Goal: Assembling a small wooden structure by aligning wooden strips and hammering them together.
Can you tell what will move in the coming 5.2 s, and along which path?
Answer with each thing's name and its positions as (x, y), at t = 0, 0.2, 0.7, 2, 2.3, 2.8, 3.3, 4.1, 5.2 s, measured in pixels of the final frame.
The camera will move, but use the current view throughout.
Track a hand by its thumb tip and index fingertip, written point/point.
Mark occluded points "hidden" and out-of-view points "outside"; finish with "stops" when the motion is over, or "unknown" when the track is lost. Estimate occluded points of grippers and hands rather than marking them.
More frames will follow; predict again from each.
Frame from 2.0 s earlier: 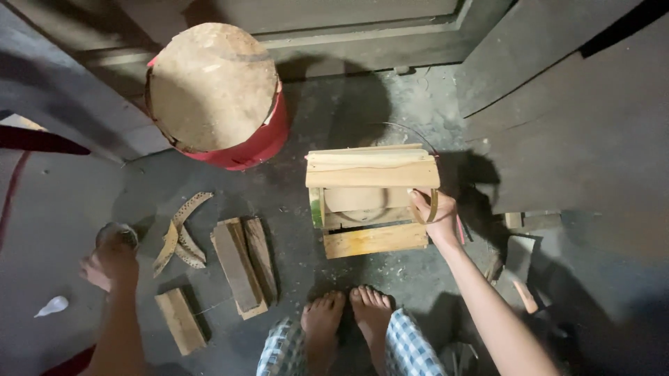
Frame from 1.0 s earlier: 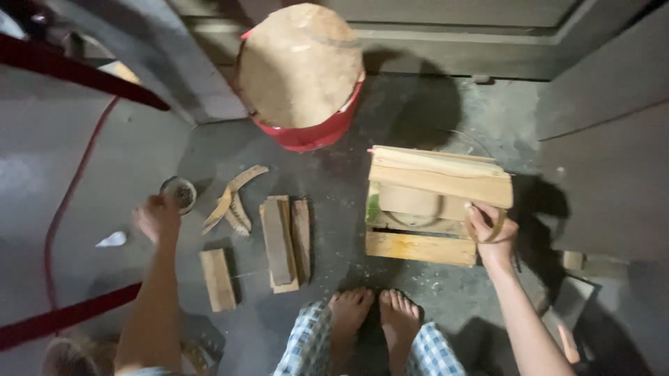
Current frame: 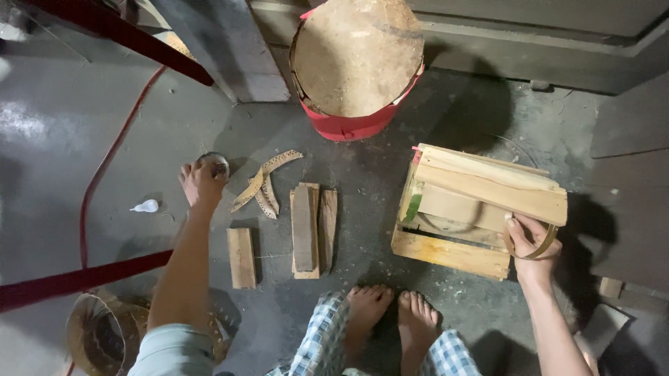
wooden slat structure with bamboo hoops: (484, 198) (483, 198) (485, 200) (479, 199) (482, 198) (486, 200) (486, 199) (487, 198) (453, 198)
left hand: (219, 174)/(214, 164) (213, 173)/(214, 164) (201, 171)/(202, 166) (211, 173)/(209, 171) (209, 177)/(206, 176) (200, 175)/(203, 173) (205, 173)/(208, 171) (203, 174)/(206, 170) (437, 306)/(444, 305)
right hand: (512, 225)/(515, 215) (511, 223)/(516, 215) (511, 227)/(517, 217) (513, 225)/(516, 218) (514, 225)/(519, 217) (514, 224)/(518, 217) (514, 226)/(517, 218) (514, 224)/(519, 216) (505, 229)/(506, 227)

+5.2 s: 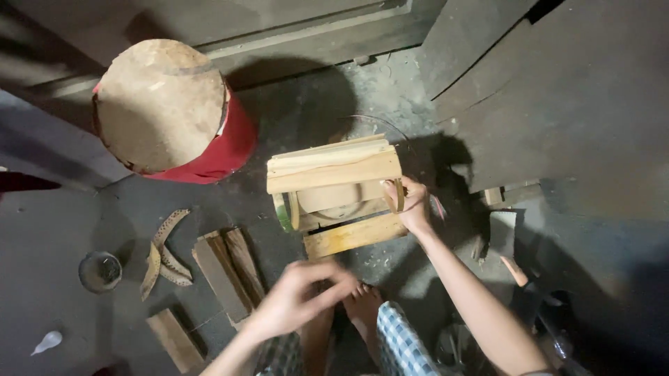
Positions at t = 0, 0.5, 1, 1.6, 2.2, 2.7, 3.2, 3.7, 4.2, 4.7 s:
left hand: (339, 290)/(345, 285) (367, 188)/(371, 196) (376, 204)/(377, 201) (375, 208)/(377, 204) (369, 214)/(376, 207) (369, 211)/(371, 212) (365, 193)/(368, 198) (379, 191)/(380, 185) (372, 191)/(374, 188) (371, 193)/(375, 186)

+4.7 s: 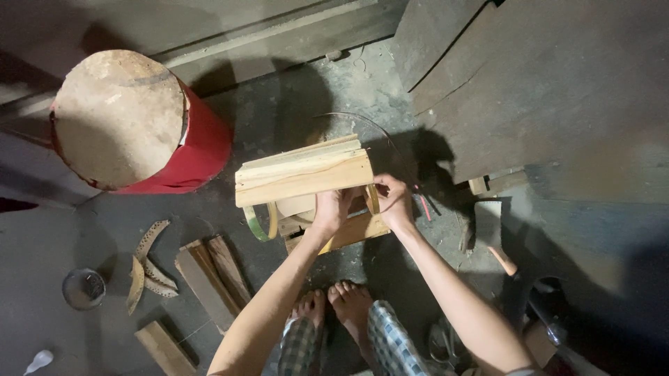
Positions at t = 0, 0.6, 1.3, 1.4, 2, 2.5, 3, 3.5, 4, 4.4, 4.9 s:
wooden slat structure with bamboo hoops: (304, 183) (305, 183) (310, 181) (310, 181) (309, 181) (335, 174) (335, 171) (317, 177) (319, 177) (319, 175) (334, 167)
left hand: (354, 190)/(357, 183) (358, 187)/(357, 181) (363, 185)/(363, 183) (363, 186)/(363, 184) (341, 222)/(341, 220) (148, 276)/(148, 275) (111, 277)/(104, 272) (255, 205)/(256, 198) (269, 207)/(265, 195) (268, 208)/(263, 197) (263, 209)/(252, 187)

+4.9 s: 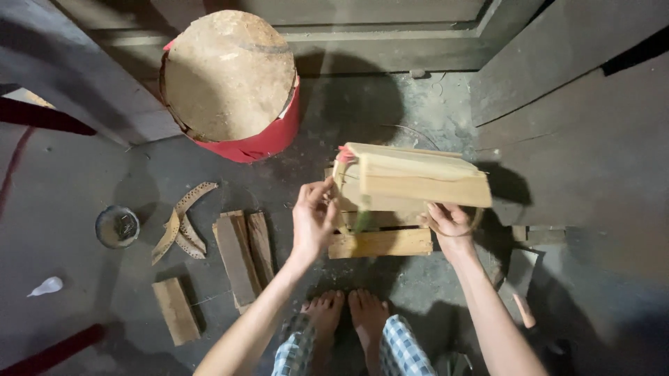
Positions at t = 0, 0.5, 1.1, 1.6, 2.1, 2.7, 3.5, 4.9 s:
wooden slat structure with bamboo hoops: (410, 184) (388, 181) (382, 187) (381, 188) (382, 188) (380, 186) (379, 186) (399, 187)
left hand: (336, 203)/(333, 178) (329, 198)/(328, 183) (332, 201)/(330, 189) (333, 200)/(331, 194) (334, 199)/(328, 192) (334, 202)/(329, 192) (329, 201)/(327, 191) (136, 220)/(118, 215)
right hand: (428, 206)/(431, 198) (425, 208)/(429, 195) (425, 212)/(425, 206) (425, 211)/(424, 214) (426, 212)/(423, 212) (426, 213)/(424, 212) (426, 212)/(424, 212) (429, 211)/(431, 200)

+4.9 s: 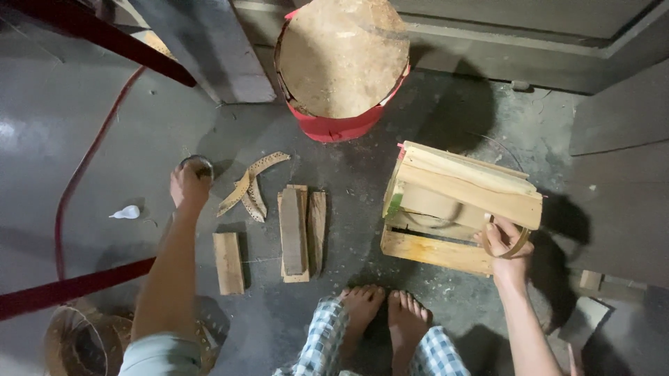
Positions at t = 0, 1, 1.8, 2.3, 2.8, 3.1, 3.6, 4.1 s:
left hand: (208, 176)/(194, 168) (207, 169)/(200, 169) (191, 168)/(188, 170) (189, 170)/(190, 164) (182, 172)/(183, 165) (201, 165)/(199, 157) (196, 172)/(199, 170) (209, 169)/(205, 172)

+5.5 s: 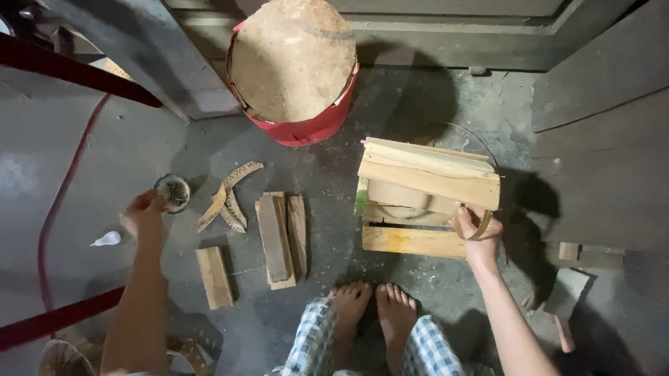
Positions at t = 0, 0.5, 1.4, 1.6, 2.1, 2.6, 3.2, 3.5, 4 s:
wooden slat structure with bamboo hoops: (426, 184) (419, 182) (399, 182) stops
left hand: (158, 202)/(155, 193) (223, 223)/(221, 216) (445, 212)/(446, 209) (442, 210)/(443, 209) (422, 202)/(426, 214) (411, 217)/(422, 210) (437, 211)/(437, 212) (448, 209)/(449, 213) (450, 211)/(452, 210)
right hand: (461, 214)/(461, 207) (458, 210)/(459, 206) (449, 221)/(451, 208) stops

